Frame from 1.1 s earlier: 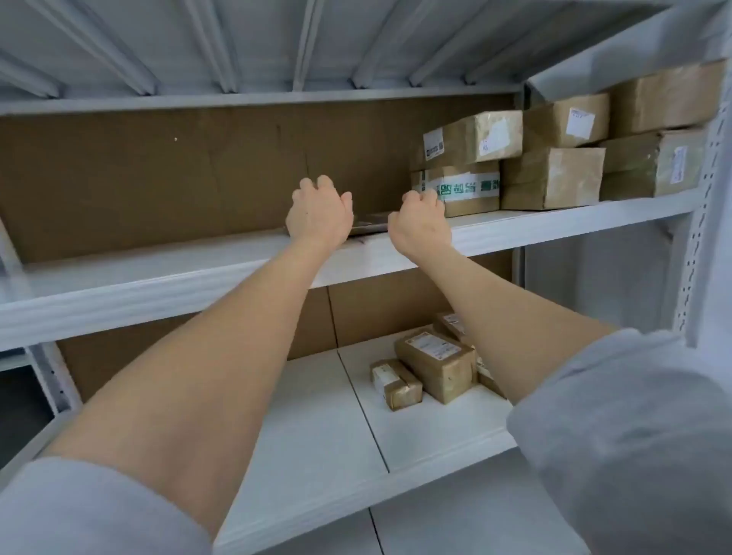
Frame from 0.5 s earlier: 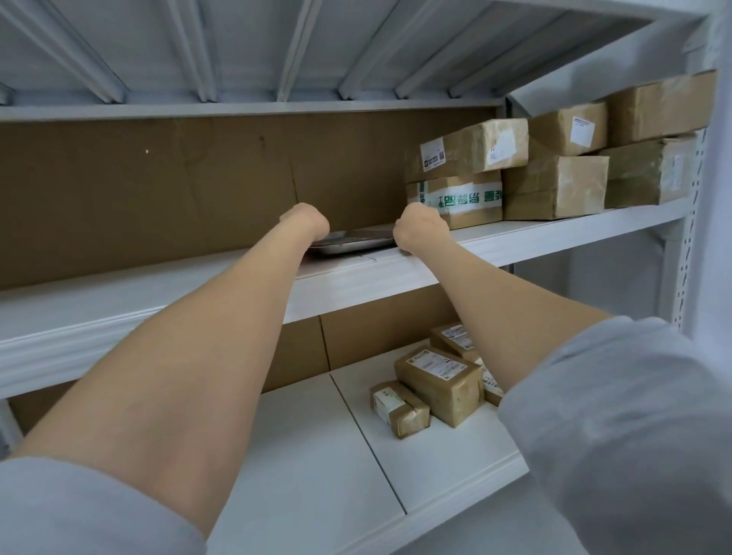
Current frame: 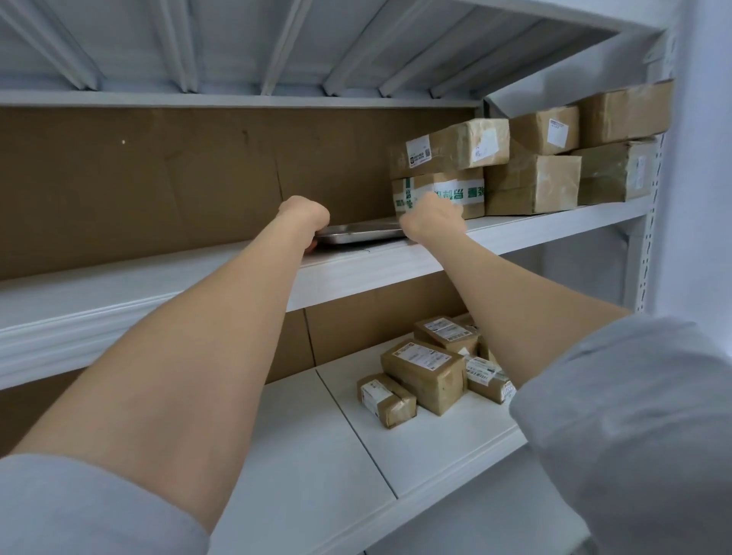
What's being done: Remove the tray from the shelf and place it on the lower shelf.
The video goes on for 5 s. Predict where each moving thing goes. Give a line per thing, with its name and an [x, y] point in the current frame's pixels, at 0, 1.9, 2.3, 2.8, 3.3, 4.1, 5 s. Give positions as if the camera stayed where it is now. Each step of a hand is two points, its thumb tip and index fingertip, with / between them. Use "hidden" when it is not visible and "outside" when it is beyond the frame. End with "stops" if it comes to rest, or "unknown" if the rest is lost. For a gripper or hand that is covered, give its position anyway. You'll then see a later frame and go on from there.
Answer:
metal tray: [359, 233] [489, 441] [377, 443] [327, 441] [330, 445] [332, 444] [325, 449]
left hand: [316, 232]/[316, 227] [411, 457]/[407, 444] [315, 463]/[311, 452] [272, 464]/[278, 461] [278, 468]/[283, 464] [306, 442]/[296, 441] [299, 450]/[288, 443]
right hand: [411, 216]/[417, 213] [576, 465]/[578, 476] [434, 426]/[432, 426] [370, 412]/[372, 416] [365, 422]/[365, 423] [364, 421]/[364, 415] [354, 425]/[357, 421]

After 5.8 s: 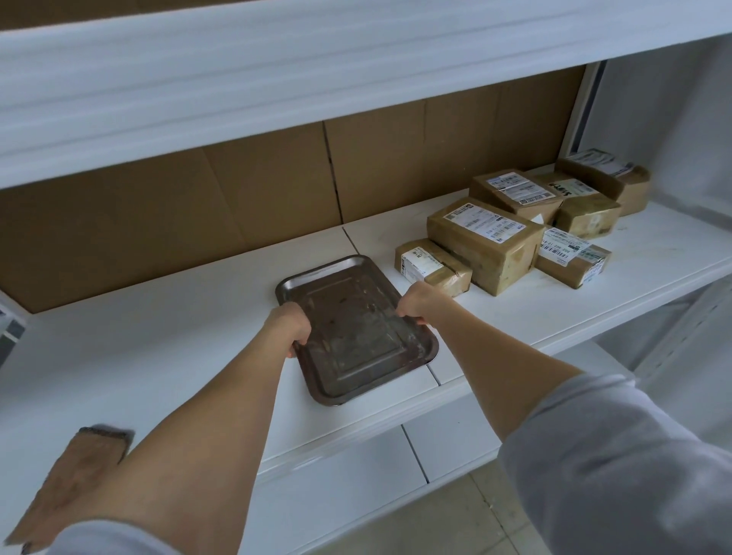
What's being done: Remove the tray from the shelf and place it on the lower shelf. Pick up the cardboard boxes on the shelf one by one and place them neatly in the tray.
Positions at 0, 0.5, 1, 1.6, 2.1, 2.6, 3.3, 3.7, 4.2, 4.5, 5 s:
metal tray: [355, 327] [324, 357] [326, 358] [317, 328] [323, 325] stops
large stained cardboard box: [485, 243] [485, 243] [485, 243] [485, 243] [485, 243] [485, 243] [484, 246] [483, 244] [481, 243] [480, 228] [493, 193]
left hand: [299, 342]/[297, 336] [277, 325]/[273, 313] [281, 319]/[282, 304] [268, 334]/[257, 332] [279, 323]/[269, 323] [384, 265]/[366, 257] [490, 225]/[470, 216] [497, 221]/[477, 216] [472, 220]/[463, 224] [468, 265]/[436, 253] [449, 214]/[436, 218]
right hand: [399, 311]/[401, 310] [392, 313]/[399, 308] [409, 309]/[411, 295] [401, 308]/[405, 294] [401, 303]/[402, 290] [435, 272]/[440, 248] [483, 235]/[520, 206] [484, 233]/[517, 214] [477, 248]/[499, 212] [480, 226]/[506, 201] [503, 186]/[531, 169]

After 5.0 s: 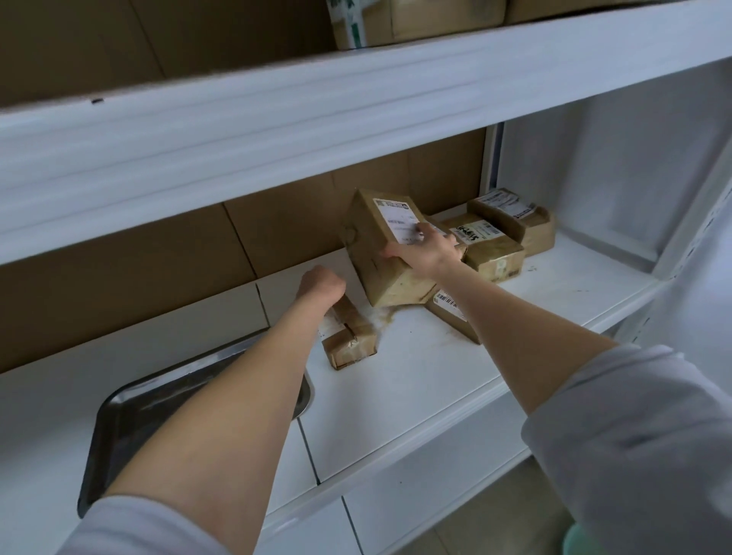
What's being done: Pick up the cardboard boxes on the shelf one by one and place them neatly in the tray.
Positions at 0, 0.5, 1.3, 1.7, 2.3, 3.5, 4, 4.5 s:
large stained cardboard box: [389, 248] [404, 244] [396, 254] [399, 258] [408, 253] [426, 242] [430, 244] [372, 268]
left hand: [337, 277]/[329, 280] [362, 238]/[353, 273] [386, 237]/[368, 256] [377, 229]/[371, 255] [380, 240]/[382, 268] [413, 281]/[422, 201] [440, 266]/[429, 209] [325, 242]/[318, 264]
right hand: [381, 249]/[417, 225] [420, 231]/[418, 253] [425, 230]/[435, 256] [416, 241]/[432, 254] [436, 233]/[432, 251] [436, 216]/[448, 249] [443, 215]/[449, 247] [393, 236]/[408, 244]

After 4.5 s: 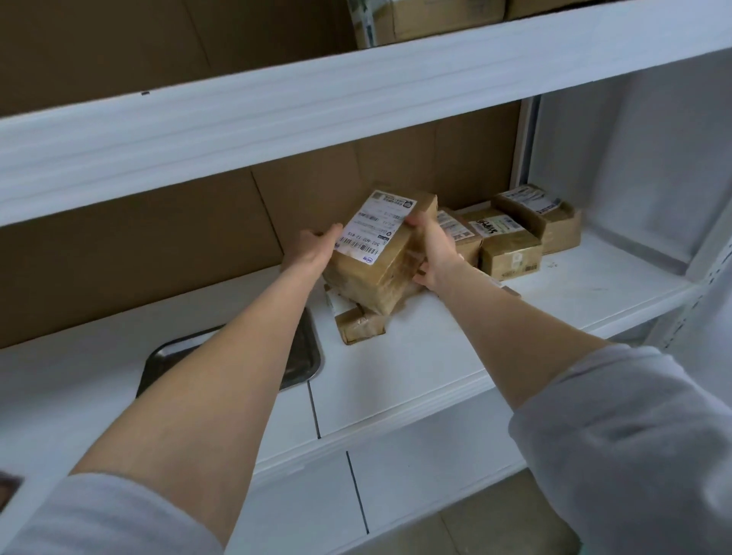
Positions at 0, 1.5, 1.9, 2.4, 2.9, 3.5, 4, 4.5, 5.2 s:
metal tray: [206, 349] [206, 349] [235, 393] [267, 341] stops
large stained cardboard box: [380, 248] [224, 335] [233, 333] [196, 352] [199, 352] [191, 349] stops
cardboard box with shipping label and white sticker: [456, 235] [456, 235] [456, 235] [456, 235] [456, 235] [456, 235] [456, 235] [456, 235] [435, 242]
left hand: [339, 224]/[334, 244] [166, 347]/[173, 359] [180, 336]/[196, 344] [157, 306]/[175, 329] [173, 316]/[173, 325] [282, 264]/[291, 277] [364, 246]/[372, 267] [401, 262]/[396, 265] [441, 240]/[438, 233]
right hand: [401, 220]/[419, 230] [223, 301]/[241, 315] [231, 301]/[251, 314] [200, 316]/[224, 326] [218, 312]/[233, 319] [308, 271]/[320, 276] [387, 265]/[397, 266] [444, 256]/[447, 257] [457, 232]/[469, 233]

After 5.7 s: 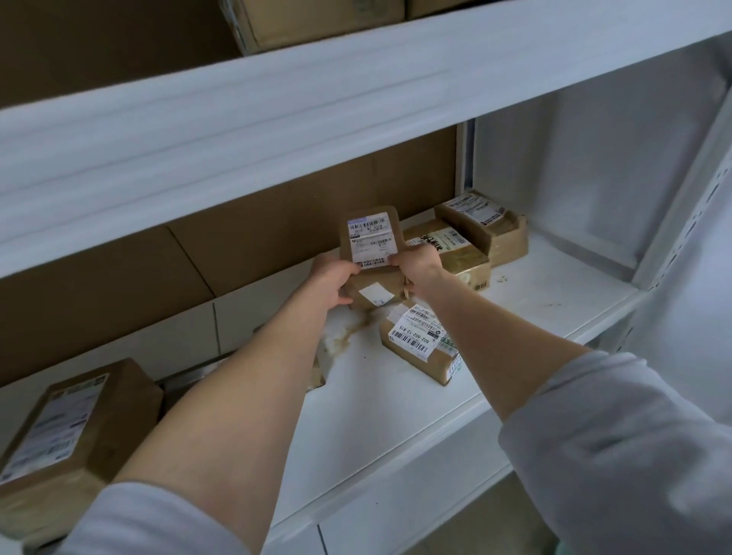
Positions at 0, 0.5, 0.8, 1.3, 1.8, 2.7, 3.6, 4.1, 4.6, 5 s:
cardboard box with shipping label and white sticker: [374, 256] [385, 248] [395, 240] [421, 241] [420, 232] [405, 249] [413, 236] [405, 247] [380, 250] [371, 255]
left hand: [360, 275]/[361, 260] [372, 264]/[366, 254] [389, 256]/[368, 238] [419, 254]/[405, 228] [350, 212]/[346, 231] [403, 234]/[378, 252] [405, 287]/[356, 204] [400, 264]/[345, 213] [355, 228]/[369, 261] [329, 246]/[351, 275]
right hand: [389, 259]/[401, 255] [409, 265]/[419, 238] [386, 243]/[423, 245] [402, 229]/[447, 252] [439, 222]/[426, 250] [432, 259]/[433, 260] [435, 264]/[436, 244] [429, 249]/[432, 257] [406, 235]/[404, 273] [393, 243]/[391, 274]

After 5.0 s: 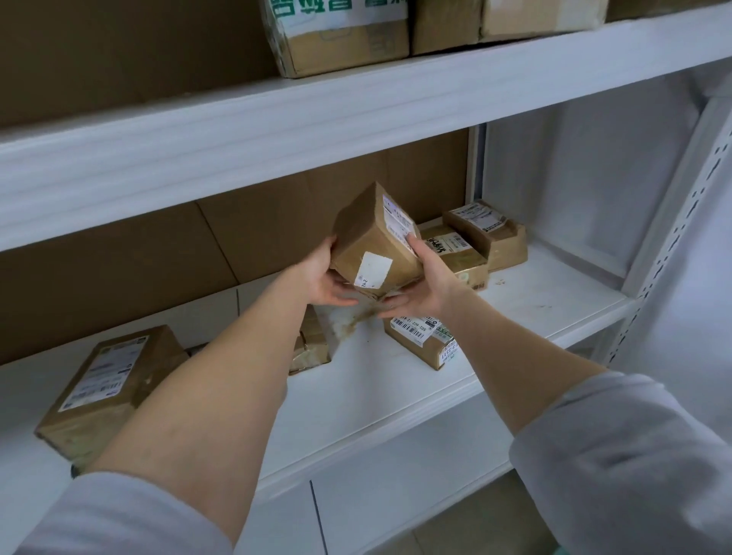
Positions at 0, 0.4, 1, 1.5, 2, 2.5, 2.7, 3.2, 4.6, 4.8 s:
cardboard box with shipping label and white sticker: [375, 243] [366, 265] [288, 296] [195, 351] [189, 372] [200, 363] stops
left hand: [341, 237]/[360, 264] [366, 242]/[362, 267] [260, 278]/[267, 292] [136, 324]/[141, 340] [130, 334]/[113, 356] [193, 313]/[189, 314] [226, 310]/[242, 309] [274, 309]/[280, 313] [419, 270]/[406, 268] [441, 262]/[431, 256]
right hand: [396, 236]/[395, 266] [372, 265]/[384, 268] [300, 283]/[306, 293] [186, 335]/[211, 343] [206, 344]/[207, 359] [242, 315]/[255, 320] [267, 332]/[266, 334] [297, 316]/[292, 315] [452, 270]/[471, 252] [465, 267]/[494, 255]

